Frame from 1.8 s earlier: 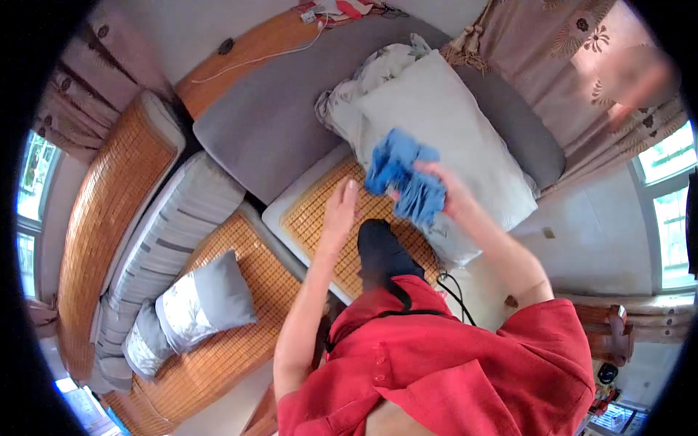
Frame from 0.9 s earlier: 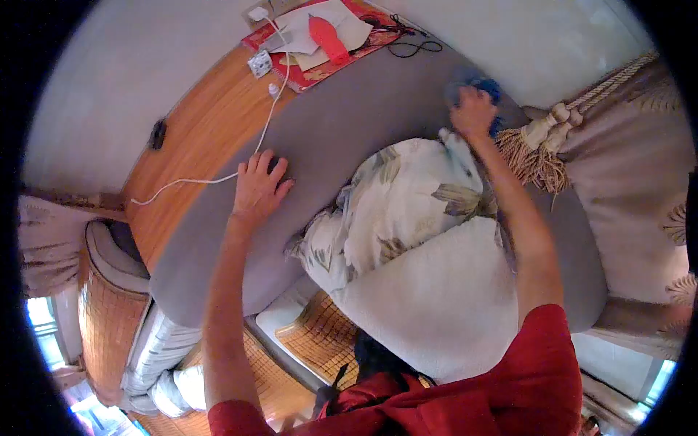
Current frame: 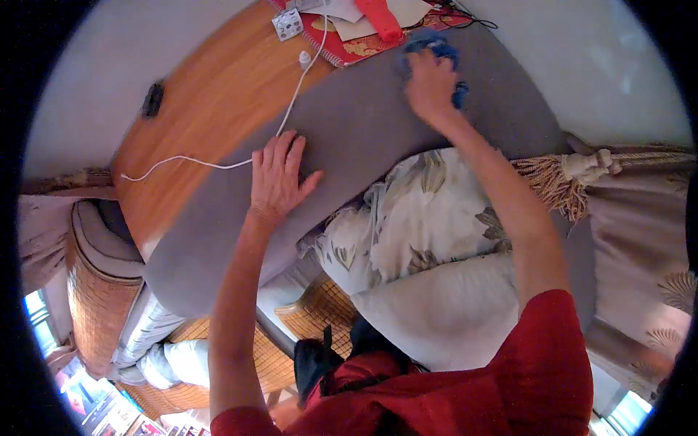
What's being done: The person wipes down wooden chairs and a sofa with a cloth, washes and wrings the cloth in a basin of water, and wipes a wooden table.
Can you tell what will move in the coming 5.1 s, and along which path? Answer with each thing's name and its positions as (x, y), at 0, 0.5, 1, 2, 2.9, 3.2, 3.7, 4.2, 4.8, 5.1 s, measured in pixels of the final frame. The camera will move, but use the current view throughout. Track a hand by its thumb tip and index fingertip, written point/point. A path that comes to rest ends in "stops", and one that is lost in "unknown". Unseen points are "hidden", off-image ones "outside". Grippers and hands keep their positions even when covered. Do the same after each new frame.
blue cleaning cloth: (433, 59) (425, 57) (342, 103) (152, 259) (185, 282) (185, 279) (187, 284) (194, 282) (267, 388) outside
left hand: (314, 172)/(304, 141) (292, 159)/(285, 134) (281, 158)/(277, 138) (237, 194)/(241, 163) (154, 214)/(149, 198) (173, 286)/(162, 277) (175, 283)/(165, 280) (232, 357)/(213, 353) outside outside
right hand: (415, 80)/(413, 60) (448, 90)/(434, 72) (339, 141)/(323, 111) (175, 277)/(166, 265) (204, 286)/(192, 281) (197, 281)/(186, 277) (195, 282)/(187, 281) (198, 278)/(179, 270) (262, 390)/(258, 382) outside

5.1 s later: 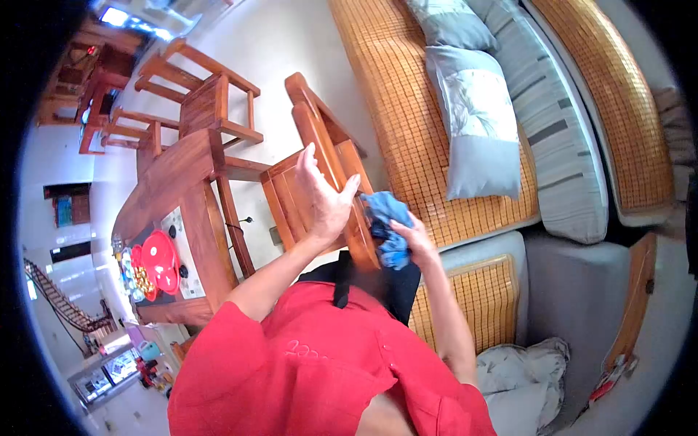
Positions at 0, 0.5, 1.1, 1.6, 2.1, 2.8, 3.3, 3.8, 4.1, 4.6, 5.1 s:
blue cleaning cloth: (387, 227) (375, 226) (330, 203) (309, 214) (307, 157) (239, 97) (238, 21) (209, 9) (199, 7) (159, 46) (133, 72)
left hand: (356, 178)/(315, 147) (347, 182)/(310, 155) (307, 187)/(280, 153) (283, 200)/(257, 175) (275, 185)/(254, 162) (224, 89)/(232, 93) (233, 17)/(226, 33) (199, 11)/(197, 22) (190, 10)/(199, 10) (151, 53)/(156, 49) (129, 77)/(134, 74)
right hand: (391, 223)/(390, 211) (365, 220)/(367, 209) (318, 200)/(322, 194) (297, 207)/(307, 196) (290, 153)/(294, 149) (242, 92)/(239, 93) (223, 19)/(226, 26) (202, 8)/(205, 12) (189, 6)/(192, 12) (150, 50)/(157, 54) (126, 75)/(130, 77)

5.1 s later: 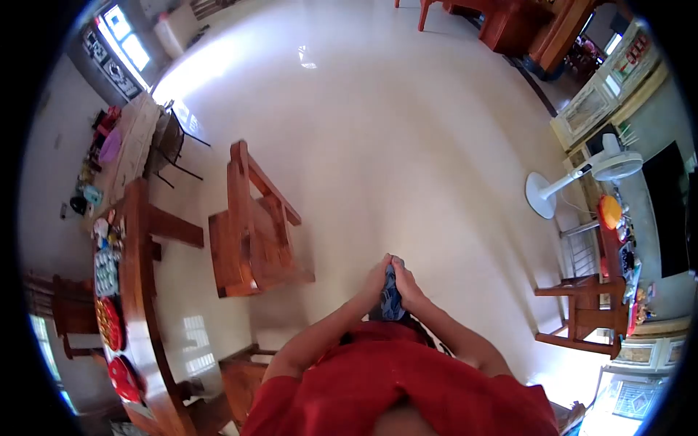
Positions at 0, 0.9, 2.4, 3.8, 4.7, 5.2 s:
blue cleaning cloth: (390, 290) (392, 90) (501, 35) outside outside outside
left hand: (388, 258)/(396, 266) (387, 79)/(398, 86) (502, 32)/(501, 38) outside/(449, 1) outside outside
right hand: (395, 259)/(385, 268) (392, 76)/(388, 86) (505, 33)/(502, 38) outside outside outside

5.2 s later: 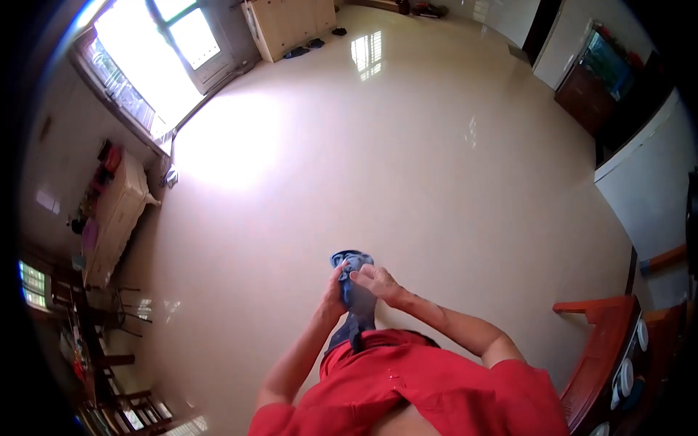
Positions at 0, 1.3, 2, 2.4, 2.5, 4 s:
blue cleaning cloth: (353, 277) (385, 30) (368, 4) outside outside outside
left hand: (345, 263)/(364, 268) (385, 25)/(391, 32) (369, 5)/(372, 8) outside outside outside
right hand: (355, 275)/(356, 277) (388, 25)/(386, 27) outside/(365, 2) outside outside outside

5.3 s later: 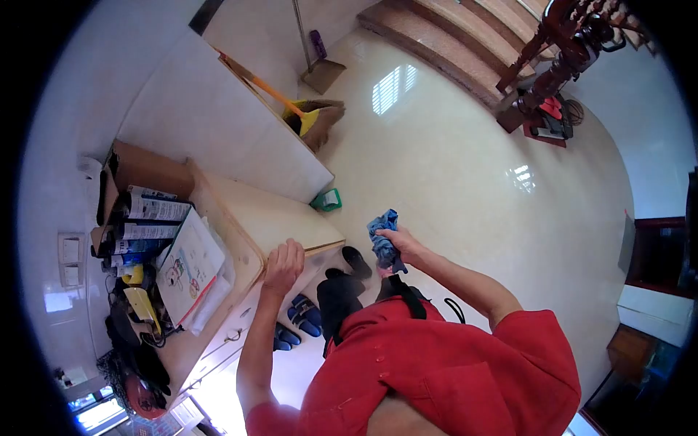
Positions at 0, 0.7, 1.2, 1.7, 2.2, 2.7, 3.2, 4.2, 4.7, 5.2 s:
blue cleaning cloth: (385, 239) (376, 245) (362, 252) (335, 261) (331, 267) (336, 270) (342, 277) (337, 280) (337, 278) (333, 284)
left hand: (294, 252)/(292, 247) (293, 253)/(292, 245) (298, 259)/(295, 258) (298, 262)/(293, 264) (299, 262)/(294, 263) (303, 264)/(298, 263) (303, 265)/(298, 263) (301, 262)/(297, 261) (311, 272)/(309, 268) (311, 274)/(309, 270)
right hand: (377, 231)/(377, 231) (368, 240)/(368, 238) (353, 245)/(355, 244) (322, 252)/(323, 251) (319, 256)/(321, 255) (324, 261)/(326, 257) (333, 269)/(335, 266) (329, 270)/(331, 265) (325, 270)/(331, 264) (324, 277)/(329, 268)

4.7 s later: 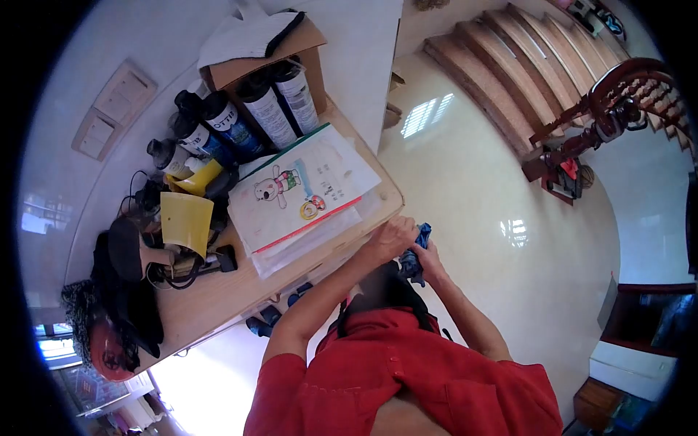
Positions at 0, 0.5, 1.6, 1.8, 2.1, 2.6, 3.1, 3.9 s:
blue cleaning cloth: (416, 253) (413, 257) (409, 240) (408, 242) (400, 249) (369, 279) (354, 375) outside
left hand: (408, 236)/(408, 232) (407, 239)/(405, 235) (406, 242)/(404, 220) (409, 243)/(404, 219) (401, 248)/(391, 224) (362, 257)/(351, 251) (333, 376)/(330, 368) outside
right hand: (408, 242)/(410, 239) (408, 248)/(411, 241) (391, 256)/(415, 233) (392, 257)/(413, 233) (386, 265)/(402, 239) (363, 291)/(356, 264) (341, 378)/(338, 368) outside

